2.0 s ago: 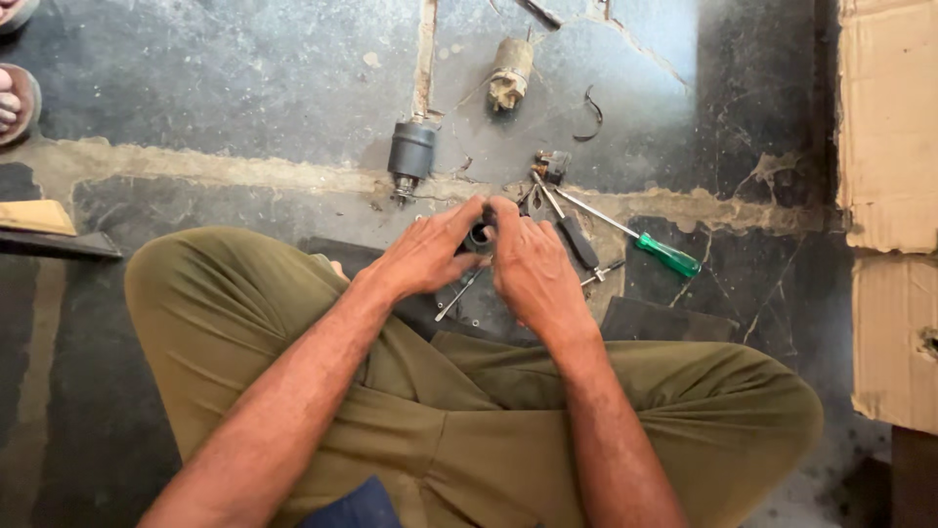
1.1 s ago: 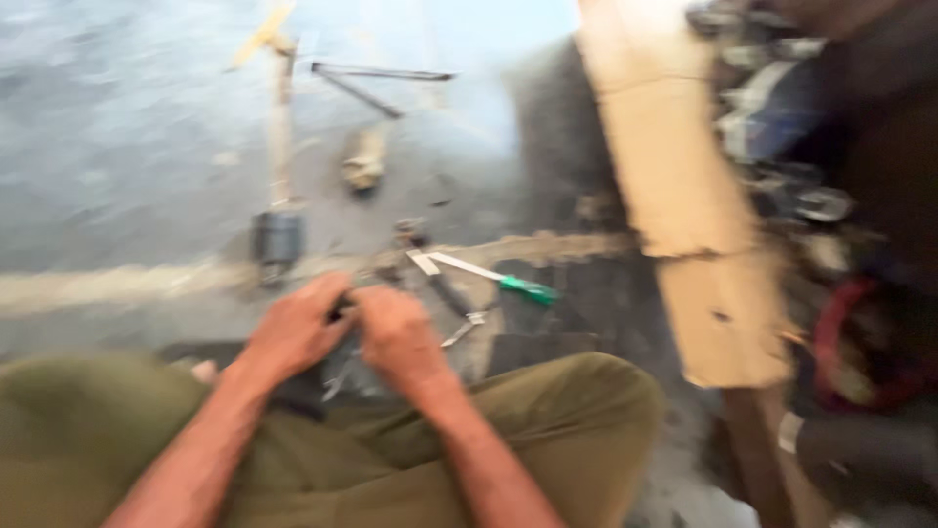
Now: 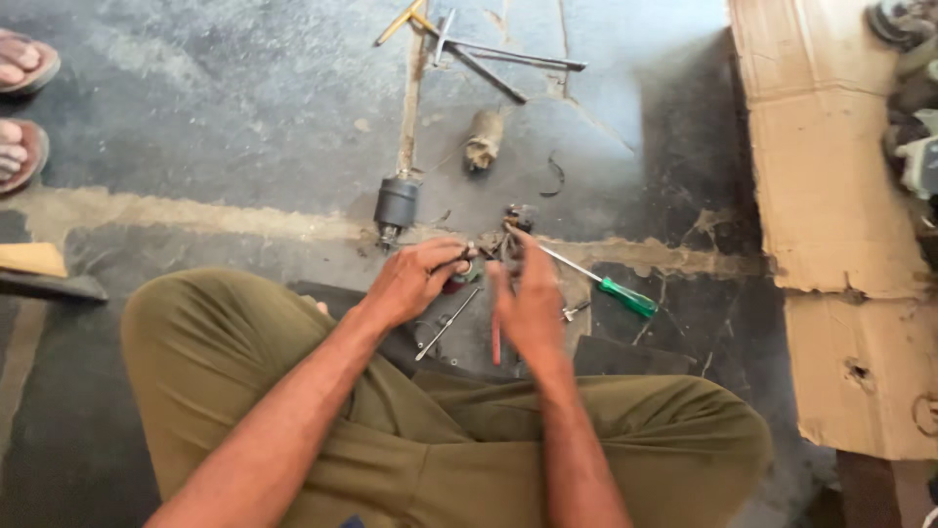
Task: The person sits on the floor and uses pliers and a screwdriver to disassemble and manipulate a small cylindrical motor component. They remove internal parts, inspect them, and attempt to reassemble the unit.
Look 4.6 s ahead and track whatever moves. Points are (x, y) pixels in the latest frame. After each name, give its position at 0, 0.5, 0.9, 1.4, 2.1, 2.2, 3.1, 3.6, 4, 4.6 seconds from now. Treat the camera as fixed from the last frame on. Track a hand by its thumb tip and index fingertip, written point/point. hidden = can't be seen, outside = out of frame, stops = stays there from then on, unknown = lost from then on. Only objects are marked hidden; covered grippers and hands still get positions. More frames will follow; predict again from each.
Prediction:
red cylindrical solenoid housing: (463, 273) (440, 273) (443, 270) (448, 265) (459, 266) (458, 265) (460, 273) (458, 273) (460, 273) (462, 266)
pliers with red handle: (497, 311) (497, 294) (564, 255) (623, 222) (476, 230) (490, 220) (488, 257) (472, 260) (481, 255) (453, 269)
thin steel punch rod: (469, 252) (446, 239) (448, 251) (451, 248) hidden hidden hidden hidden hidden hidden
left hand: (457, 266)/(464, 251) (443, 257)/(445, 242) (443, 267)/(448, 252) (450, 261)/(452, 247) (458, 267)/(468, 252) (460, 280)/(470, 242) (464, 293)/(454, 248) (467, 296)/(467, 246) (465, 296)/(466, 245) (463, 296)/(465, 255)
right hand: (496, 269)/(519, 237) (486, 316)/(508, 312) (511, 309)/(569, 244) (553, 290)/(641, 237) (459, 250)/(477, 239) (464, 251)/(481, 239) (480, 263)/(492, 257) (483, 275)/(487, 248) (479, 267)/(490, 249) (489, 285)/(479, 257)

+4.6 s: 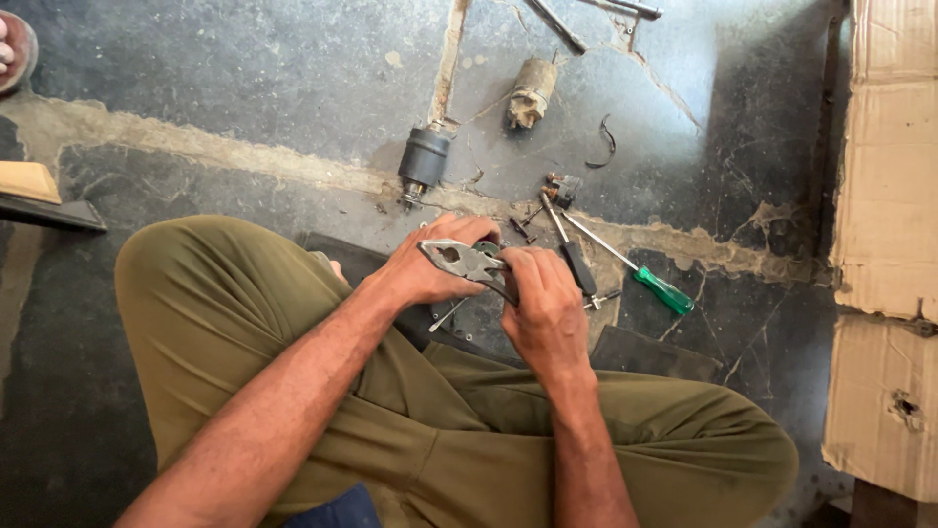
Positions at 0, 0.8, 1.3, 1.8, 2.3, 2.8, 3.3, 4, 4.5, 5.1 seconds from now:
red cylindrical solenoid housing: (485, 252) (482, 268) (477, 268) (485, 250) (487, 258) (487, 261) (476, 256) (493, 252) (491, 254) (493, 279)
pliers with red handle: (478, 265) (502, 260) (498, 262) (467, 264) (515, 250) (530, 241) (512, 271) (616, 335) (545, 272) (550, 274)
left hand: (481, 286)/(490, 240) (487, 284)/(489, 241) (489, 287)/(488, 238) (487, 276)/(484, 235) (485, 282)/(492, 231) (487, 277)/(498, 239) (496, 272)/(493, 234) (497, 275)/(488, 242) (493, 276)/(489, 236) (492, 297)/(500, 257)
right hand: (515, 283)/(509, 252) (525, 279)/(529, 256) (525, 280)/(529, 256) (509, 282)/(508, 257) (520, 267)/(535, 251) (504, 258)/(531, 252) (514, 308)/(535, 245) (588, 313)/(665, 293) (527, 298)/(561, 267) (511, 306)/(514, 299)

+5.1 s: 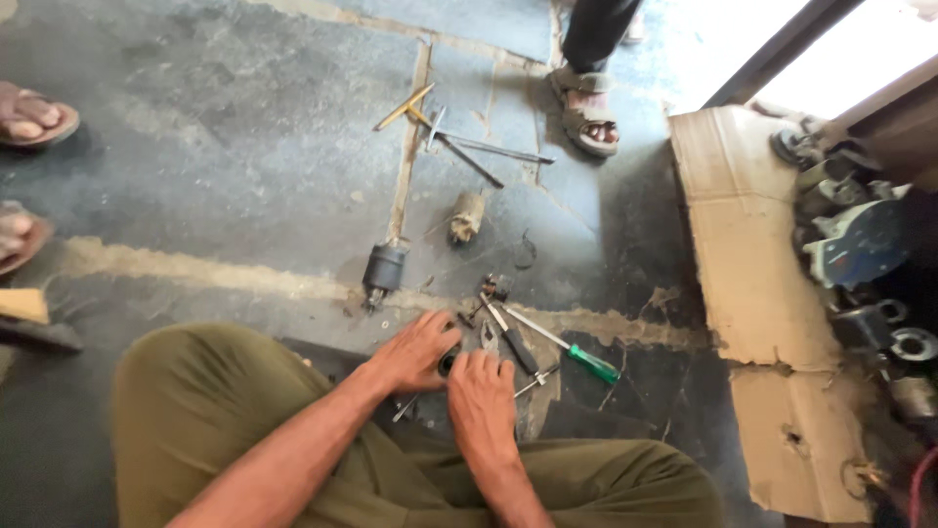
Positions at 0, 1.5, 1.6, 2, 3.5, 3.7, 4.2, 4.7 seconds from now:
red cylindrical solenoid housing: (448, 359) (440, 328) (443, 328) (452, 333) (463, 355) hidden hidden hidden
pliers with red handle: (488, 340) (488, 340) (488, 340) (488, 340) (488, 340) (487, 344) (486, 353) (485, 360)
thin steel punch rod: hidden (508, 311) (510, 314) (467, 343) hidden hidden hidden (441, 311)
left hand: (449, 375)/(453, 339) (459, 329)/(450, 307) (461, 329)/(452, 305) (467, 335)/(462, 309) (468, 373)/(479, 337) (460, 361)/(468, 329) (461, 346)/(468, 311) (449, 318)/(443, 317)
right hand: (466, 380)/(468, 374) (517, 330)/(519, 318) (516, 336)/(525, 319) (477, 362)/(481, 349) (478, 374)/(474, 356) (452, 345)/(457, 320) (422, 315)/(443, 279) (476, 406)/(502, 373)

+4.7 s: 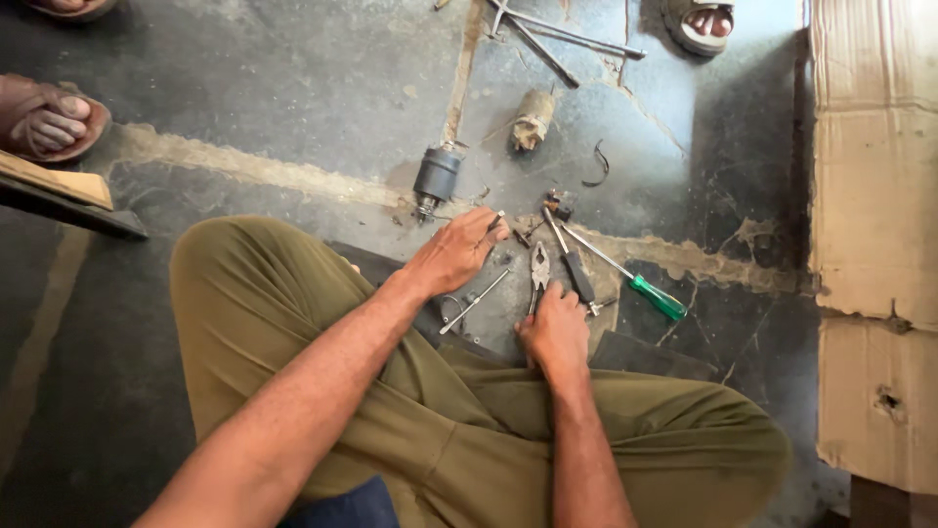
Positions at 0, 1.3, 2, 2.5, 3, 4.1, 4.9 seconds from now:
red cylindrical solenoid housing: hidden hidden hidden hidden hidden (497, 250) (477, 224)
pliers with red handle: (538, 279) (513, 226) (634, 207) (680, 198) (678, 170) (659, 222) (627, 277)
left hand: (504, 230)/(497, 229) (516, 234)/(512, 223) (516, 237)/(514, 223) (514, 233)/(511, 222) (515, 235)/(511, 222) (506, 218)/(498, 214) (471, 197)/(482, 199)
right hand: (523, 324)/(554, 294) (534, 265)/(553, 211) (607, 273)/(655, 202) (637, 274)/(688, 193) (653, 225)/(712, 148) (608, 274)/(661, 230) (591, 297)/(611, 275)

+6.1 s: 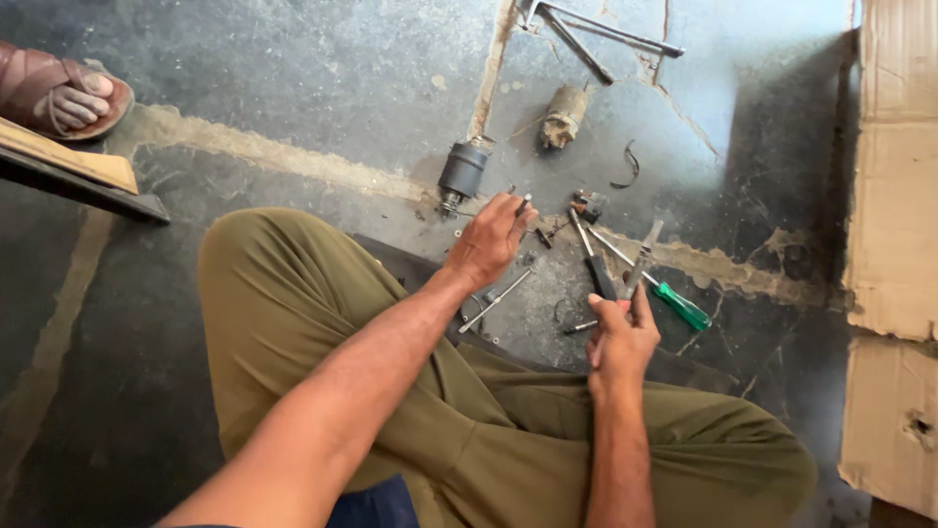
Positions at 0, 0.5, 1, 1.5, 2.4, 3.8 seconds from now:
pliers with red handle: (638, 271) (820, 298) (798, 280) (886, 281) (667, 210) (574, 278)
thin steel punch rod: (522, 205) (532, 230) (528, 222) (534, 223) (525, 219) hidden
left hand: (532, 214)/(522, 210) (535, 240)/(533, 229) (534, 230)/(528, 221) (537, 230)/(530, 221) (533, 230)/(528, 216) (538, 244)/(538, 231)
right hand: (594, 301)/(624, 271) (673, 296)/(799, 233) (711, 291)/(822, 212) (752, 289)/(867, 214) (650, 268)/(688, 204) (561, 288)/(582, 245)

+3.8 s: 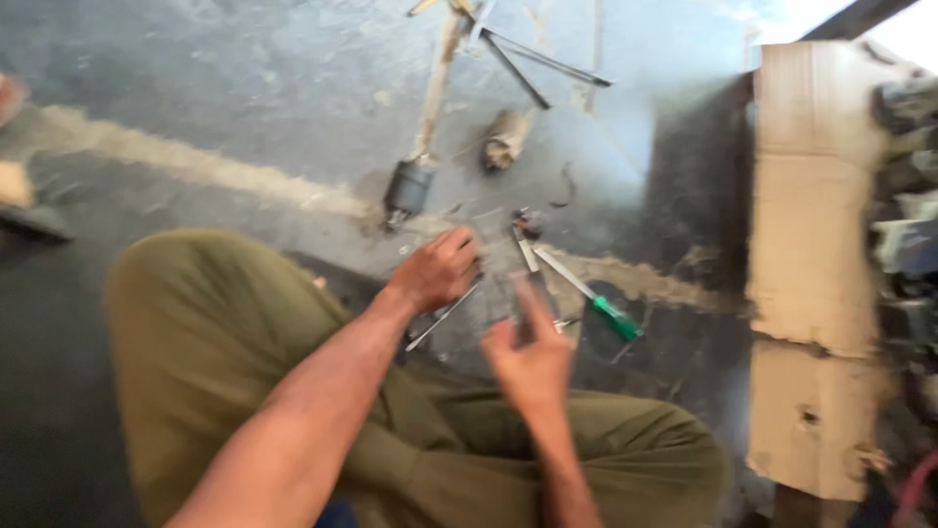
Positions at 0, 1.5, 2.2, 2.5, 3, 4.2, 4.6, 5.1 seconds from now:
pliers with red handle: (520, 301) (548, 298) (522, 302) stops
left hand: (486, 266)/(487, 254) (428, 213)/(453, 240) (431, 215)/(450, 244) (430, 215)/(456, 247) (436, 213)/(470, 250) (427, 215)/(449, 246) stops
right hand: (509, 310)/(527, 269) (540, 311)/(521, 294) (511, 309)/(498, 308) stops

